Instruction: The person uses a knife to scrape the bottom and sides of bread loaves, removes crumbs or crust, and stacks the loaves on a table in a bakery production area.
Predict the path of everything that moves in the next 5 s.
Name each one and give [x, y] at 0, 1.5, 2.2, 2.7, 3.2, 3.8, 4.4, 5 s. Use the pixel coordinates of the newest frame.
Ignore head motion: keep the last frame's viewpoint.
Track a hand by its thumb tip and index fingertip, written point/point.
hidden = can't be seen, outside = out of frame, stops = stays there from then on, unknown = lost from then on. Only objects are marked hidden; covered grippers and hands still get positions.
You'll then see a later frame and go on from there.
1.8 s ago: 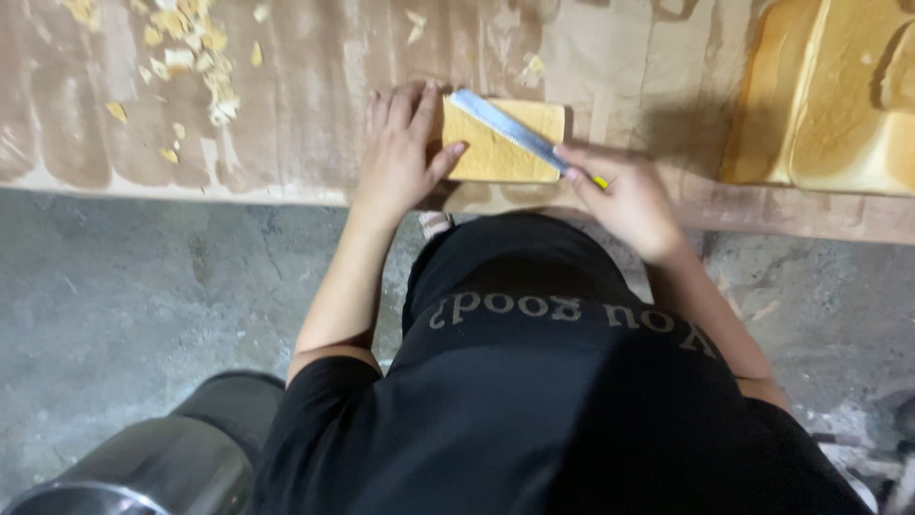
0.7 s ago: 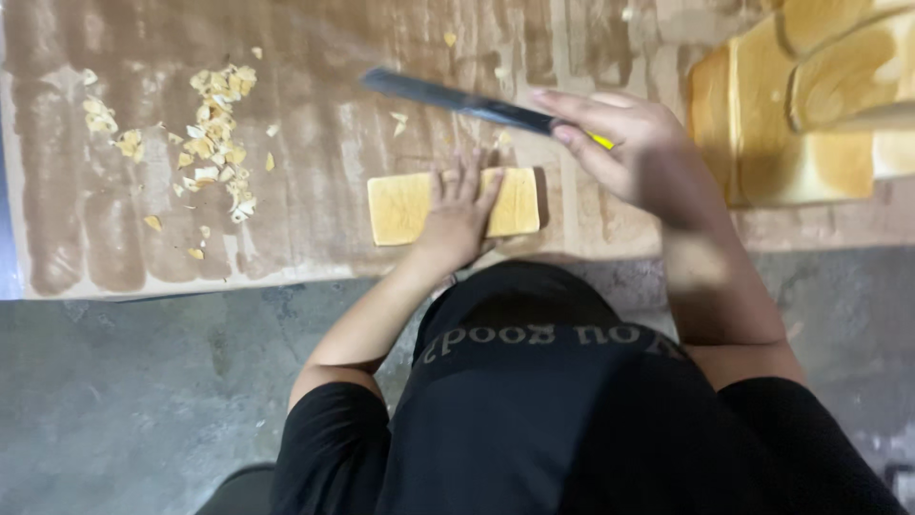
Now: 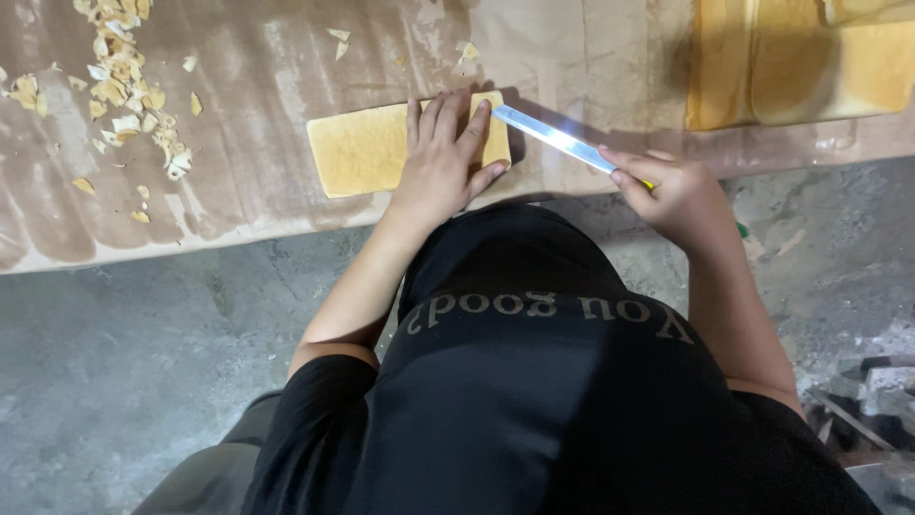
long knife with yellow and green handle: [583, 152] hidden outside stops
pale rectangular bread loaf: [409, 145] [501, 81] [728, 78] outside outside [758, 3] [730, 62] outside
stack of golden bread loaves: [801, 60] [801, 60] [801, 60] [801, 60] outside outside outside outside
left hand: [505, 167]/[484, 103] [459, 16]/[525, 3] [737, 96]/outside outside [860, 50]/outside [782, 25]/outside [886, 15]/outside outside
right hand: [617, 178]/[605, 150] [572, 138]/[593, 76] [876, 178]/outside outside outside outside outside outside

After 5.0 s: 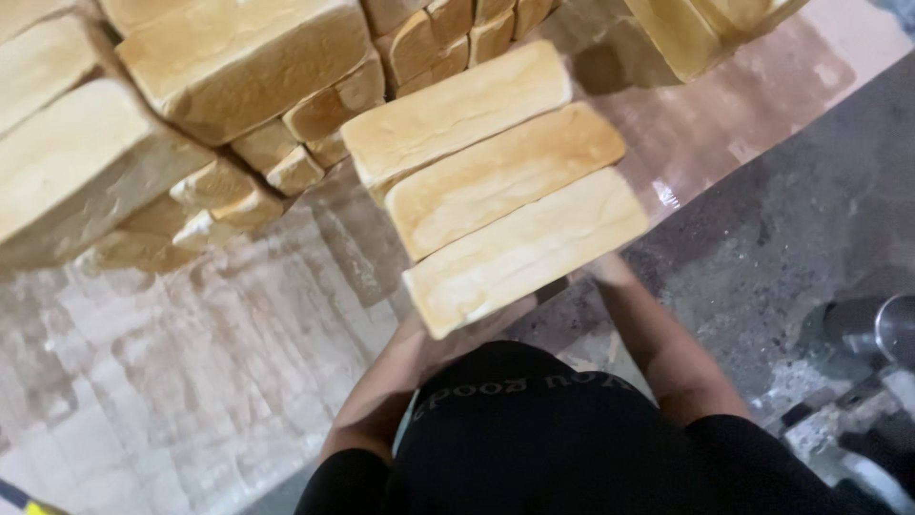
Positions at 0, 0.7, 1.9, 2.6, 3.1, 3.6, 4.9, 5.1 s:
long knife with yellow and green handle: [20, 498] [20, 498] [20, 498] [20, 498] [20, 498] [20, 498] [68, 495] [2, 513]
pale rectangular bread loaf: [526, 252] [539, 128] [502, 105] outside outside outside hidden hidden
stack of golden bread loaves: [503, 180] [518, 48] [540, 42] [549, 71] [549, 71] [549, 71] [549, 71] hidden
left hand: [467, 269]/[466, 232] [481, 123]/[482, 105] [506, 192]/[397, 141] [482, 284]/[464, 252] [501, 320]/[458, 317] [493, 324]/[448, 322] [244, 445]/[245, 454] [227, 449]/[229, 453]
right hand: [571, 192]/[549, 189] [608, 60]/[591, 54] [557, 150]/[606, 97] [811, 157]/[661, 160] [502, 207]/[483, 172] [457, 223]/[439, 175] [268, 289]/[269, 243] [189, 311]/[191, 269]

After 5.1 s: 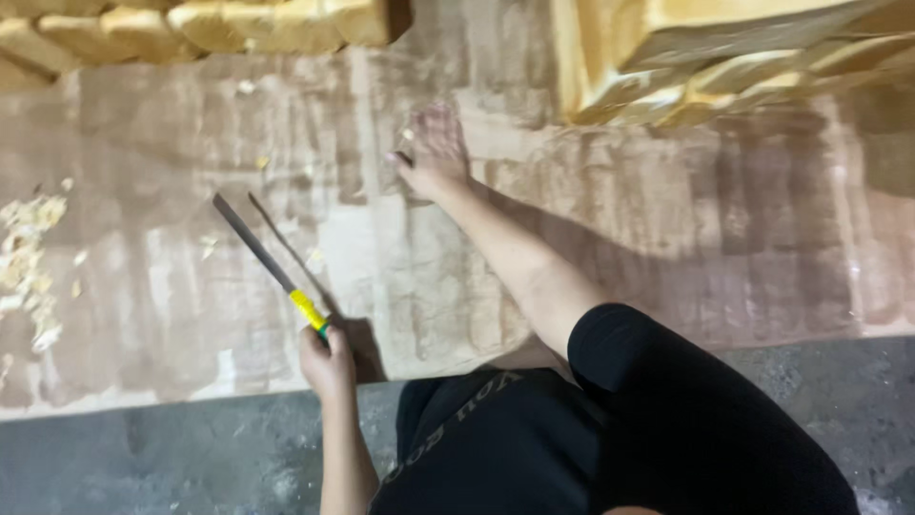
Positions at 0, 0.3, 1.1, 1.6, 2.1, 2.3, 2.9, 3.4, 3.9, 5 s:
long knife with yellow and green handle: [280, 278] [220, 237] [343, 286] [362, 236] [372, 229] [386, 230] [392, 233] [398, 239] [413, 246] [413, 195]
left hand: [330, 339]/[324, 344] [334, 322]/[326, 315] [297, 298]/[269, 255] [204, 241]/[170, 212] [292, 197]/[268, 157] [286, 177]/[258, 138] [203, 340]/[187, 300] [288, 192]/[261, 154] [115, 264]/[79, 243] [198, 75]/[156, 7]
right hand: [382, 173]/[407, 133] [323, 301]/[314, 290] [471, 287]/[481, 268] [471, 283]/[479, 266] [475, 280]/[481, 262] [480, 279]/[488, 263] [476, 282]/[482, 267] [475, 284]/[480, 267] [483, 295]/[487, 280] [466, 252]/[474, 236]

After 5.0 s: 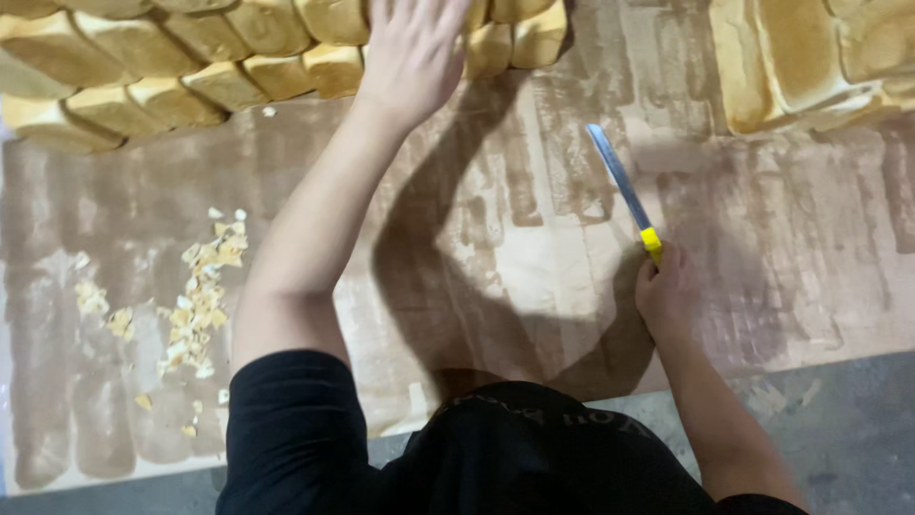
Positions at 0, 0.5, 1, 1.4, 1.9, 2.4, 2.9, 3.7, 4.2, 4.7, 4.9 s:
long knife with yellow and green handle: [635, 207] [613, 215] [630, 213] [660, 202] [577, 295] [552, 318] [564, 357] [523, 385] [505, 395] [563, 371] [537, 357]
golden square-ended bread loaf: hidden hidden hidden [433, 345] [433, 397] [424, 402] [435, 427] [455, 403] [463, 407] [451, 412] [446, 408]
right hand: [648, 265]/[660, 250] [632, 261]/[649, 247] [642, 253]/[652, 242] [647, 236]/[665, 234] [595, 330]/[590, 302] [595, 324]/[590, 297] [595, 336]/[634, 288] [583, 407]/[576, 401] [539, 419]/[527, 408] [587, 389]/[574, 376] [576, 379]/[562, 367]

